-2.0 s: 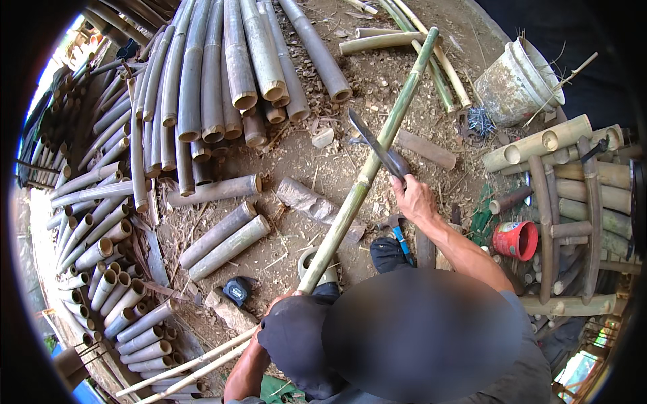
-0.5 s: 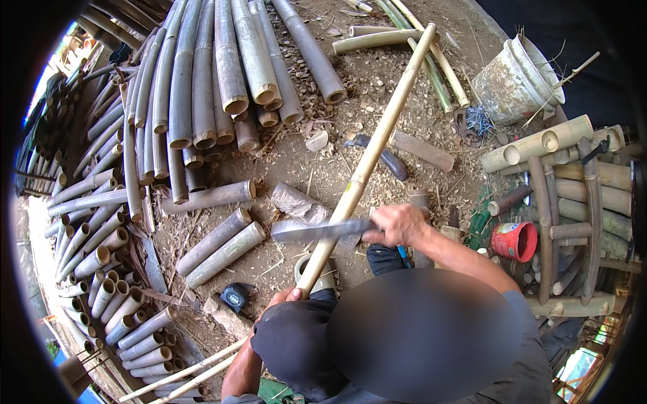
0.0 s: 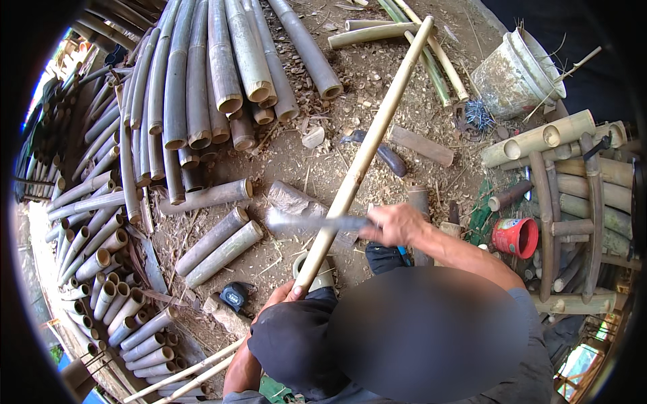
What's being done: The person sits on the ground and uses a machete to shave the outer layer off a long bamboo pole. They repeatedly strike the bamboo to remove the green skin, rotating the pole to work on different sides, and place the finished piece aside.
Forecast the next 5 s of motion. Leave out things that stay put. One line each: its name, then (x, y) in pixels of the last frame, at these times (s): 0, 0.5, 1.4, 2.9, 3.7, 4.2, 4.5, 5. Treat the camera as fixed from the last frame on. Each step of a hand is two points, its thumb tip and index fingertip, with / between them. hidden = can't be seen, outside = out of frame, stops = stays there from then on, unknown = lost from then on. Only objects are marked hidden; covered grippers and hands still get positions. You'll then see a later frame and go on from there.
long thin bamboo pole: (369, 148) (370, 151) (369, 145) (365, 143) (343, 133) (354, 141) stops
machete with wooden handle: (339, 223) (363, 180) (346, 217) (449, 134) (382, 182) (351, 175) (375, 139) (335, 176)
left hand: (301, 289)/(308, 295) (306, 285)/(309, 289) (311, 280)/(296, 274) (323, 247)/(309, 224) (274, 248)/(261, 243) (283, 260)/(269, 264) stops
right hand: (363, 235)/(383, 225) (377, 192)/(393, 199) (366, 224)/(383, 210) (452, 137)/(440, 158) (391, 203)/(385, 204) (361, 195)/(360, 200) (371, 160)/(368, 167) (352, 192)/(354, 196)

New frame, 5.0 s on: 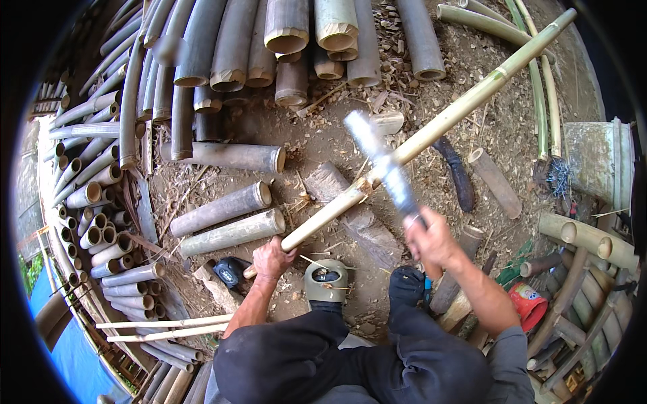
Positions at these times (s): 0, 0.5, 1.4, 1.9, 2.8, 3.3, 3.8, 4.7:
machete with wooden handle: (397, 187) (381, 198) (389, 195) (457, 167) (407, 194) (361, 234) (440, 168) (455, 166)
right hand: (411, 218)/(409, 220) (394, 236)/(398, 239) (397, 226)/(398, 228) (442, 187)/(434, 192) (409, 230)/(410, 234) (379, 267)/(380, 265) (434, 193)/(431, 201) (445, 187)/(440, 192)

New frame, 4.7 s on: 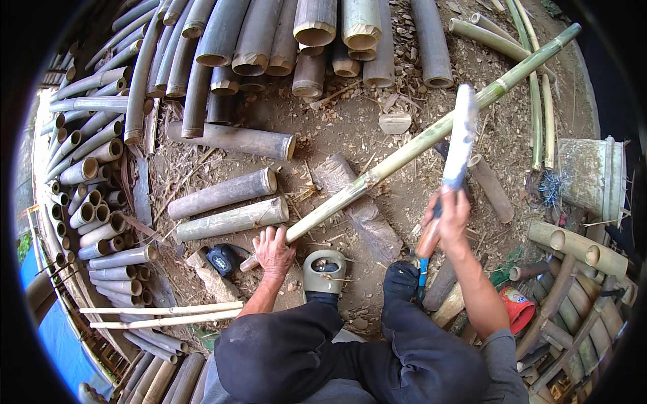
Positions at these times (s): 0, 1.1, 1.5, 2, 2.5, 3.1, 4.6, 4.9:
long thin bamboo pole: (419, 144) (431, 123) (435, 146) (435, 162) (435, 163) (437, 160) (424, 159) (420, 154)
machete with wooden handle: (455, 167) (443, 201) (424, 193) (366, 255) (365, 267) (402, 214) (354, 253) (359, 244)
left hand: (296, 240)/(285, 231) (301, 247)/(286, 238) (298, 300)/(288, 297) (306, 305)/(292, 301) (309, 301)/(303, 299) (310, 303)/(309, 299) (304, 291)/(313, 303) (313, 290)/(309, 289)
right hand: (445, 185)/(440, 190) (443, 238)/(455, 230) (427, 239)/(438, 234) (389, 279)/(411, 263) (391, 292)/(414, 274) (416, 236)/(429, 237) (385, 274)/(406, 251) (386, 266)/(410, 247)

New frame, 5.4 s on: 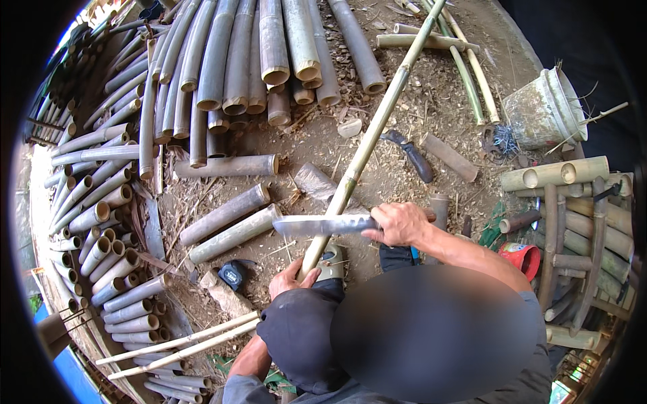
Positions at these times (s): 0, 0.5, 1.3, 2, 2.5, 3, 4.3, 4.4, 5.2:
long thin bamboo pole: (371, 137) (373, 133) (375, 143) (369, 147) (365, 139) (362, 138) (378, 71) (385, 60) (274, 258)
machete with wooden handle: (342, 223) (348, 203) (391, 132) (378, 149) (361, 163) (341, 192) (394, 191) stops
left hand: (318, 272)/(304, 263) (318, 268)/(307, 259) (313, 266)/(321, 277) (313, 259)/(328, 272) (309, 252)/(326, 273) (305, 247)/(325, 266) (345, 254)/(330, 221) (351, 251)/(337, 215) (210, 282)/(218, 280)
right hand: (365, 232)/(383, 217) (368, 223)/(390, 217) (400, 158)/(414, 172) (377, 192)/(393, 199) (370, 194)/(384, 198) (371, 191)/(384, 194) (354, 78)/(360, 93) (354, 67)/(361, 82) (338, 222)/(329, 213)

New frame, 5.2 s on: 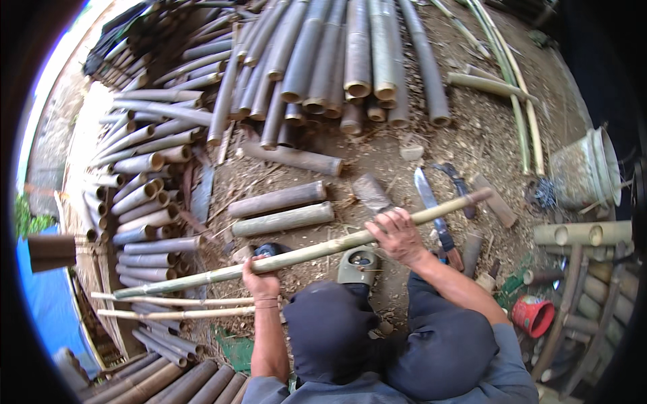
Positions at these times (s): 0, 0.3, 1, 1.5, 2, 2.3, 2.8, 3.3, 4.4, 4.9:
long thin bamboo pole: (313, 251) (307, 247) (312, 219) (321, 228) (323, 228) stops
machete with wooden handle: (438, 217) (432, 216) (456, 228) (439, 202) (438, 190) (421, 194) (416, 195) (399, 207) (439, 195) (437, 191)
left hand: (245, 257)/(252, 258) (238, 255)/(238, 256) (282, 235)/(280, 222) (296, 240)/(291, 230) (298, 238)/(291, 228) (296, 240)/(290, 229) (307, 241)/(292, 230) (312, 232)/(299, 227) (311, 240)/(295, 235) (310, 240)/(296, 235)
right hand: (380, 234)/(374, 223) (433, 237)/(445, 220) (447, 254)/(448, 246) (436, 213)/(432, 219) (431, 203)/(428, 210) (424, 208)/(423, 217) (424, 204)/(423, 214) (414, 215)/(415, 224) (430, 210)/(428, 219) (426, 209)/(424, 217)

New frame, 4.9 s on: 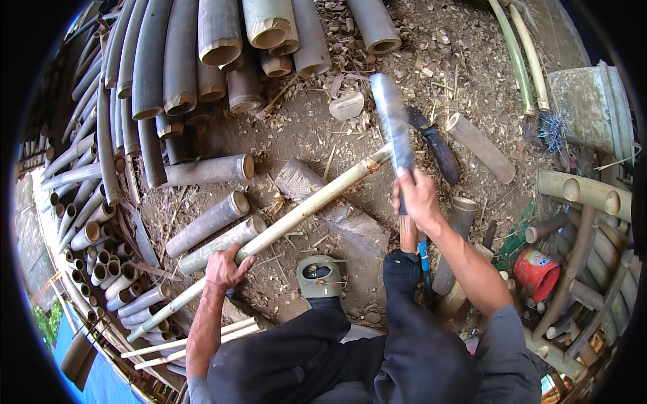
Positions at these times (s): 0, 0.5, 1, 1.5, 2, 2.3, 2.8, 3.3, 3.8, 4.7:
machete with wooden handle: (401, 154) (388, 159) (397, 161) (387, 167) (372, 181) (379, 173) (357, 199) (350, 218) (393, 169) (373, 180)
right hand: (389, 185)/(388, 194) (380, 193)/(384, 207) (393, 180)/(392, 192) (384, 193)/(386, 206) (379, 207)/(383, 218) (387, 198)/(386, 211) (370, 222)/(375, 233) (367, 237)/(372, 248) (383, 197)/(386, 210) (390, 195)/(392, 206)

